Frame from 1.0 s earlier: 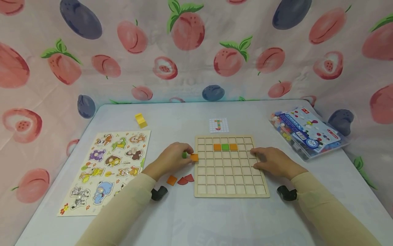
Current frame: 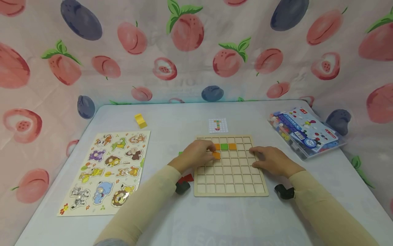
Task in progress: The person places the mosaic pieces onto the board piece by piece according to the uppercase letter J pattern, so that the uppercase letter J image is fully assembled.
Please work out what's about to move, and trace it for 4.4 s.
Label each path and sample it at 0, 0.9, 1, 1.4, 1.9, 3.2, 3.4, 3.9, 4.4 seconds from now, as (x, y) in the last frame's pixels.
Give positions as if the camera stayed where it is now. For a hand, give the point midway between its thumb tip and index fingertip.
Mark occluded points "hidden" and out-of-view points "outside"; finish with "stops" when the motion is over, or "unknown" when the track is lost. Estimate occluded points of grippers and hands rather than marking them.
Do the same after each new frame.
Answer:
orange square tile: (216, 155) (221, 153) (222, 153) (222, 153) stops
left hand: (216, 155) (222, 152) (222, 152) (224, 151) (225, 151) (226, 152) (226, 152) (216, 148) (203, 148)

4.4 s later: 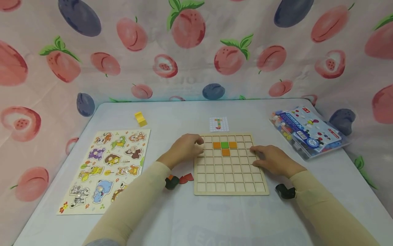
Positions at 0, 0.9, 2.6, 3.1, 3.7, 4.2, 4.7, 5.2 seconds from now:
green square tile: (182, 153) (182, 153) (185, 152) (192, 152) (200, 154) (206, 155) (210, 156) (215, 157)
left hand: (204, 147) (188, 151) (185, 151) (192, 151) (200, 153) (206, 154) (211, 155) (215, 157)

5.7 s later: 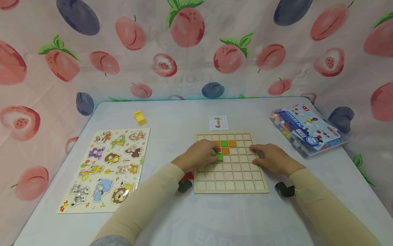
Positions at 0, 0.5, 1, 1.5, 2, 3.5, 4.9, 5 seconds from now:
left hand: (221, 156) (223, 157) (224, 156) (226, 157) (227, 157) (221, 154) (192, 158) (190, 158)

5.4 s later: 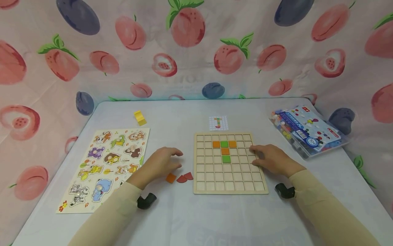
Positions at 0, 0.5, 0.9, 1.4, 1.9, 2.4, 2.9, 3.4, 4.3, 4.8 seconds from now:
orange square tile: (171, 178) (171, 178) (171, 178) (171, 178) (171, 178) (172, 176) (172, 175) (172, 172) (185, 164) (196, 165)
left hand: (183, 160) (177, 164) (171, 168) (171, 175) (172, 176) (172, 174) (171, 173) (171, 172) (184, 163) (195, 165)

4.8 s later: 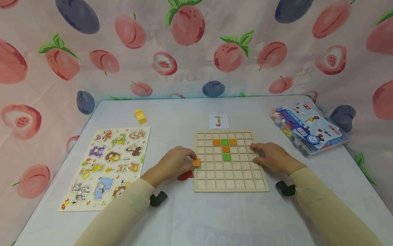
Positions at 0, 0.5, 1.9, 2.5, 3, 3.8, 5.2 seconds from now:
orange square tile: (196, 163) (206, 163) (222, 164) (223, 164) (224, 165) (227, 165) (228, 165)
left hand: (196, 163) (204, 162) (221, 162) (223, 163) (224, 163) (226, 163) (227, 164)

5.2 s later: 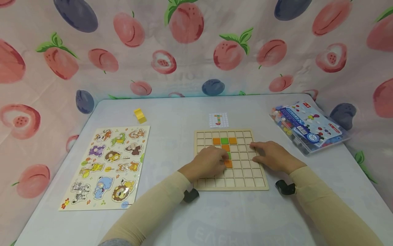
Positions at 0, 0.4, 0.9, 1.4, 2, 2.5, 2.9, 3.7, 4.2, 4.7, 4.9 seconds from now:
left hand: (227, 163) (222, 159) (214, 157) (206, 158) (196, 160) (192, 165) (194, 170) (192, 173) (190, 172) stops

